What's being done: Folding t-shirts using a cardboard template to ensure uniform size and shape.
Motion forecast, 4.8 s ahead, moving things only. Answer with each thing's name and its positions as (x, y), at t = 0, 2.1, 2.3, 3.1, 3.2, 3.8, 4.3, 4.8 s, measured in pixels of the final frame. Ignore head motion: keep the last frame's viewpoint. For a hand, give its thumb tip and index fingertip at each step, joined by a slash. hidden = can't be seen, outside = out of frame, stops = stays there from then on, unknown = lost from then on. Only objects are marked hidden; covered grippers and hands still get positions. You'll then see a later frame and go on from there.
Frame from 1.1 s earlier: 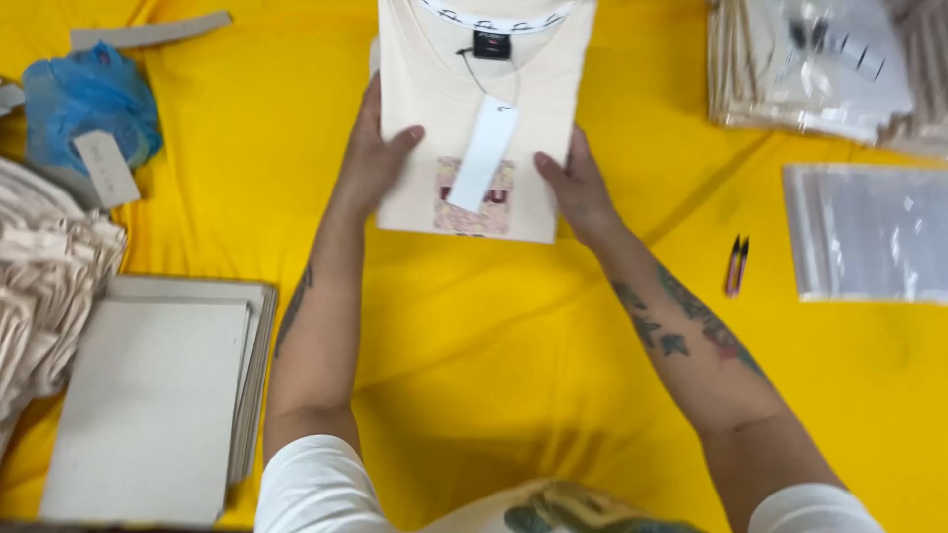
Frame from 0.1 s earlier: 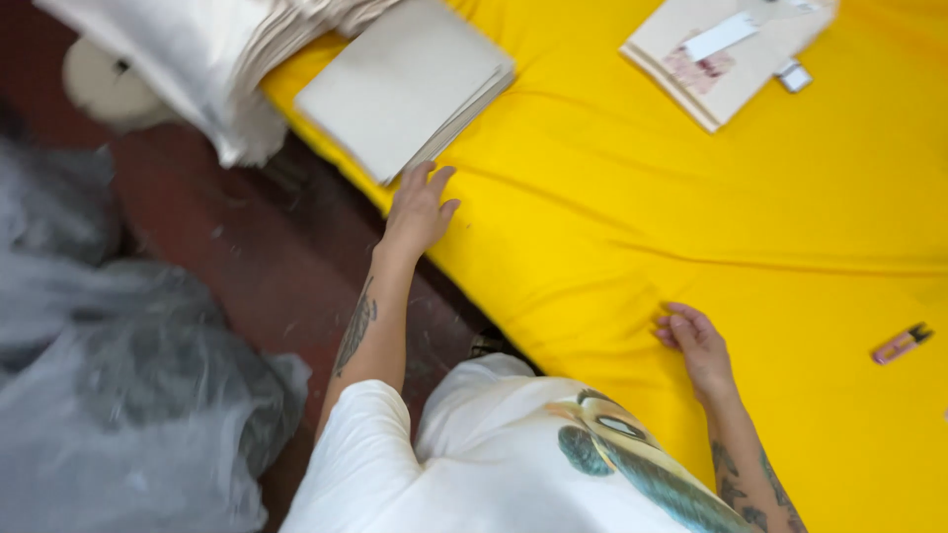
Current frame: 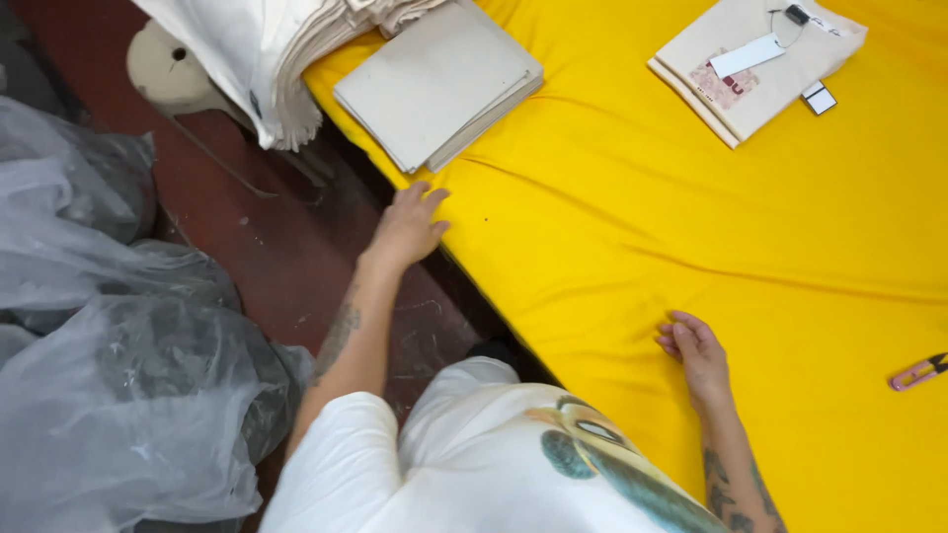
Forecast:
cream t-shirt with black hem label and tag: (237, 47) outside (446, 63) (612, 368) (629, 320) (649, 259) (638, 277) (658, 291)
left hand: (446, 225)/(445, 193) (147, 1)/outside outside (510, 71)/(511, 56) (560, 66)/(561, 56) (594, 98)/(597, 77) (461, 203)/(462, 172) (456, 177)/(466, 154)
right hand: (678, 325)/(674, 314) (706, 19)/(718, 24) outside outside outside (871, 325)/(900, 327) (677, 473)/(681, 489) (665, 411)/(708, 401)

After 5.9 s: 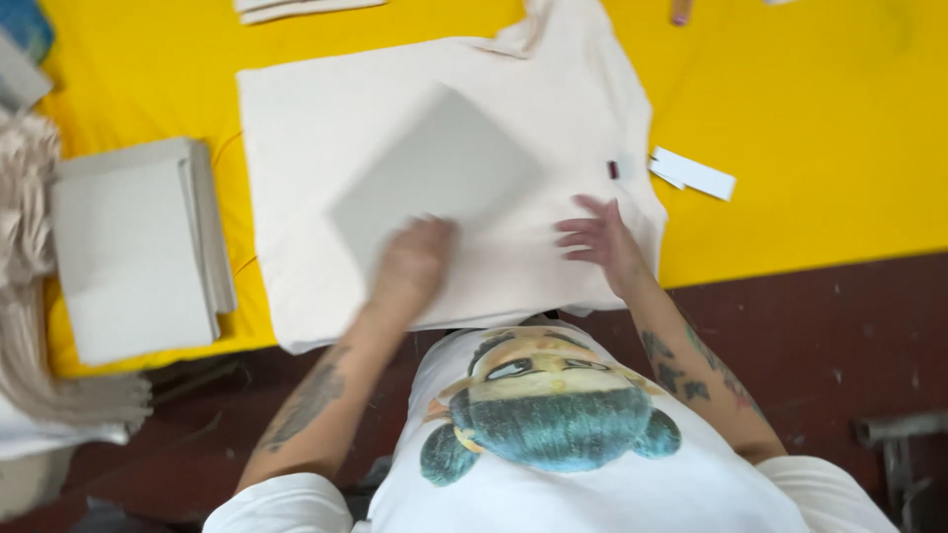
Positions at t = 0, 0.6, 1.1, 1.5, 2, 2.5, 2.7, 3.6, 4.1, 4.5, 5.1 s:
cream t-shirt with black hem label and tag: (430, 192) (430, 192) (444, 129) (431, 126) (420, 130) (424, 131) (423, 132) (434, 108) (449, 140) (446, 107) (452, 123)
grey cardboard template sheet: (437, 192) (574, 191) (583, 177) (589, 176) (593, 178) (597, 178) (594, 178) (605, 179) (647, 171) stops
pink thread snips with black blades: (681, 12) (681, 12) (681, 12) (681, 12) (681, 12) (681, 12) (681, 12) (681, 12) (681, 12) outside (705, 121)
left hand: (425, 249)/(437, 238) (581, 120)/(588, 103) (604, 112)/(611, 95) (606, 110)/(616, 89) (604, 115)/(612, 90) (605, 116)/(611, 91) (603, 116)/(610, 92) (610, 110)/(612, 88) (656, 232)/(659, 222) (679, 37)/(693, 17) (708, 119)/(703, 122)
right hand: (608, 206)/(580, 204) (628, 233)/(632, 221) (630, 252)/(639, 238) (639, 233)/(647, 217) (657, 239)/(649, 235) (661, 235)/(656, 233) (665, 236)/(658, 237) (634, 236)/(664, 229) (635, 235)/(656, 232) (659, 240)/(660, 243) (649, 237)/(650, 235)

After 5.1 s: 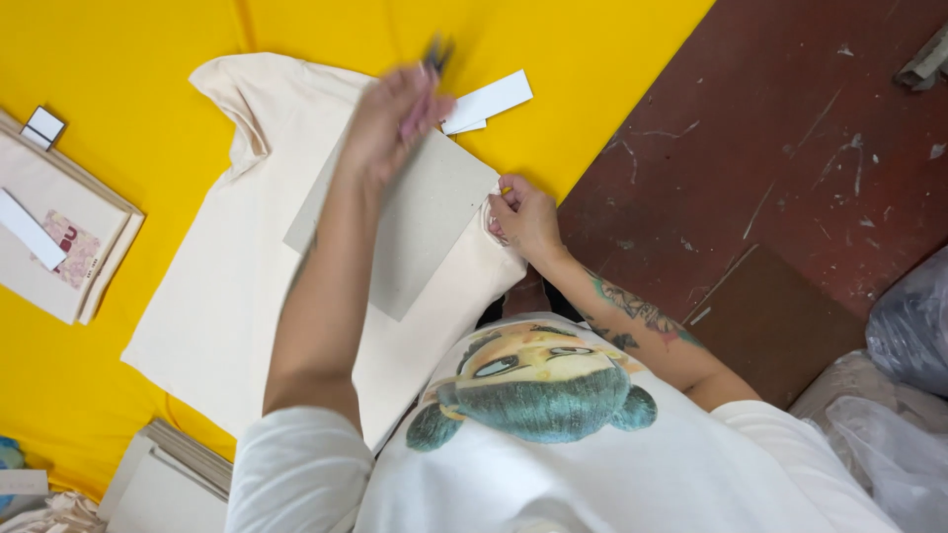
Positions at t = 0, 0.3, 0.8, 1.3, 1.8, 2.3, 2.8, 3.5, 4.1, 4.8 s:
cream t-shirt with black hem label and tag: (267, 266) (294, 288) (294, 288) (293, 290) (295, 293) (295, 296) (254, 302) (254, 302) (254, 302) (289, 355)
grey cardboard template sheet: (403, 207) (403, 207) (403, 207) (403, 207) (403, 207) (403, 207) (398, 220) (406, 210) (396, 218) (410, 258)
pink thread snips with black blades: (430, 74) (466, 217) (479, 209) (477, 204) (476, 205) (472, 153) (472, 21) stops
left hand: (425, 76)/(429, 75) (460, 219)/(477, 192) (473, 220)/(479, 198) (472, 214)/(480, 200) (470, 214)/(480, 198) (475, 165)/(475, 142) (388, 189)/(350, 143) (375, 150)/(357, 133) (377, 147)/(362, 133) (319, 222)/(299, 210)
right hand: (493, 195)/(494, 191) (493, 196)/(495, 190) (494, 206)/(494, 192) (488, 212)/(493, 194) (488, 214)/(492, 197) (507, 192)/(500, 188) (518, 237)/(505, 221) (469, 261)/(464, 237) (387, 256)/(365, 208) (391, 235)/(370, 204)

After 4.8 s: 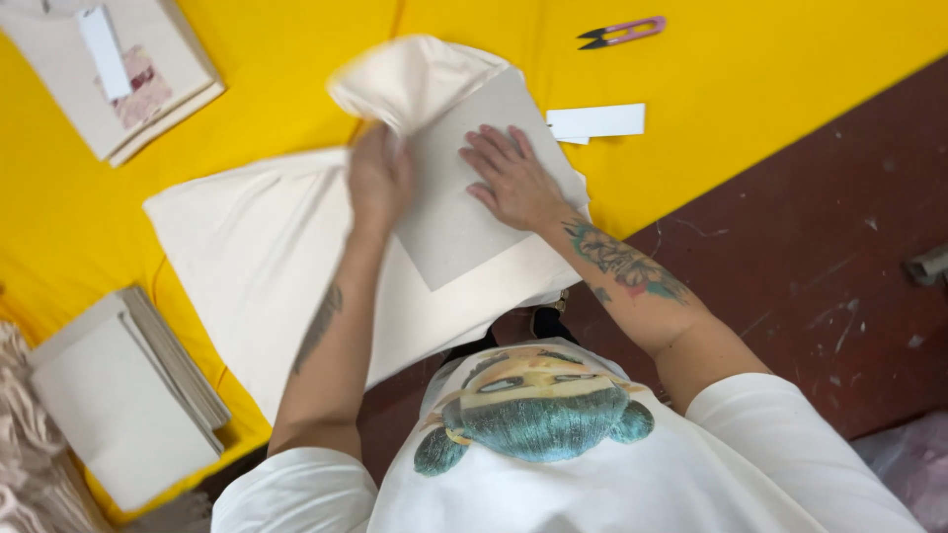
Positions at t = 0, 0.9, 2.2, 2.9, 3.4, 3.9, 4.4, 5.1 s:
cream t-shirt with black hem label and tag: (333, 252) (358, 268) (370, 277) (396, 265) (390, 280) (383, 277) (371, 270) (366, 267)
left hand: (404, 145)/(390, 126) (211, 208)/(213, 192) (318, 195)/(312, 181) (513, 87)/(509, 77) (515, 240)/(518, 233) (488, 317)/(465, 309) (458, 243)/(485, 230) (457, 209)/(453, 189)
right hand: (466, 186)/(459, 149) (465, 204)/(493, 188) (519, 158)/(516, 134) (527, 140)/(518, 132) (496, 151)/(496, 146) (500, 177)/(490, 164) (510, 161)/(494, 167) (504, 169)/(501, 159)

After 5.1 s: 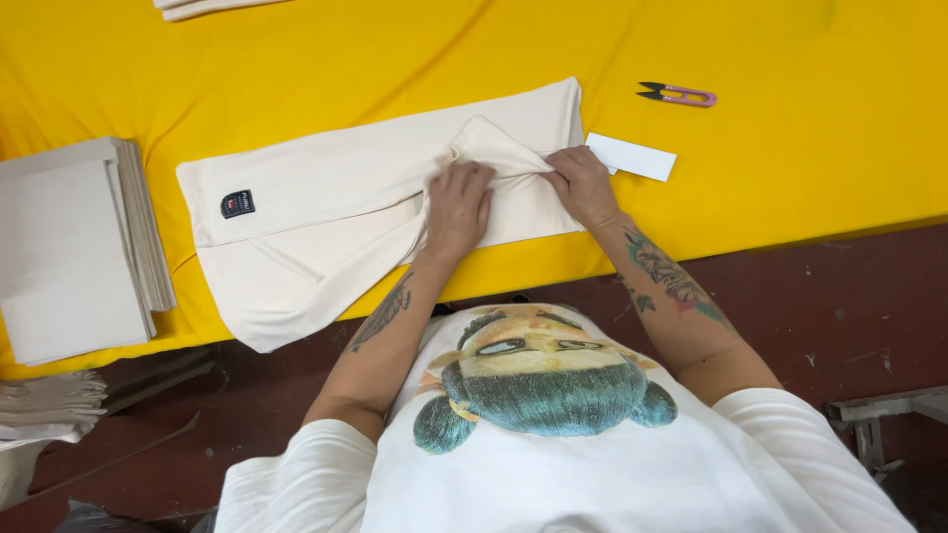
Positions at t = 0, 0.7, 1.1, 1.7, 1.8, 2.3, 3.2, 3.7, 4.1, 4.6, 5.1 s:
left hand: (489, 187)/(493, 167) (424, 251)/(416, 213) (219, 256)/(208, 244) (204, 242)/(184, 235) (212, 239)/(188, 221) (409, 204)/(420, 195) (433, 191)/(440, 188) (426, 180)/(434, 168) (467, 145)/(452, 129) (491, 165)/(492, 160) (525, 150)/(525, 151)
right hand: (542, 169)/(543, 160) (546, 156)/(554, 148) (550, 151)/(560, 149) (549, 153)/(564, 152) (550, 155)/(565, 153) (547, 156)/(556, 152) (542, 153)/(551, 151) (541, 152)/(552, 150) (544, 153)/(551, 151) (544, 146)/(550, 146) (538, 170)/(548, 146)

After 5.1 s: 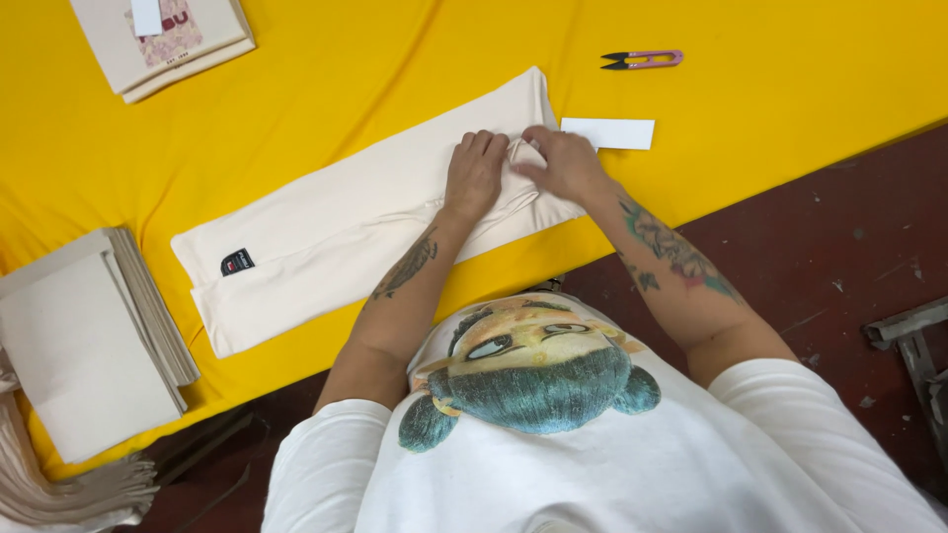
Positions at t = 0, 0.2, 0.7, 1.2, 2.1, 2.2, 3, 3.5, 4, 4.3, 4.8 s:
cream t-shirt with black hem label and tag: (388, 215) (382, 215) (380, 213) (385, 218) (417, 189) (466, 165) (505, 157) (506, 156) (501, 159) (505, 159) (509, 173)
left hand: (504, 149)/(505, 149) (500, 149)/(504, 147) (507, 148)/(503, 149) (312, 225)/(309, 209) (333, 201)/(329, 162) (456, 149)/(432, 104) (468, 228)/(456, 216) (488, 260)/(494, 223) (510, 264)/(526, 227) (522, 268)/(539, 233) (428, 190)/(421, 181)
right hand: (521, 165)/(526, 138) (538, 206)/(545, 157) (516, 188)/(508, 176) (439, 227)/(453, 184) (446, 294)/(431, 251) (452, 295)/(445, 256) (605, 184)/(640, 162) (612, 137)/(642, 120) (602, 105)/(617, 93) (534, 156)/(538, 117) (542, 167)/(550, 129)

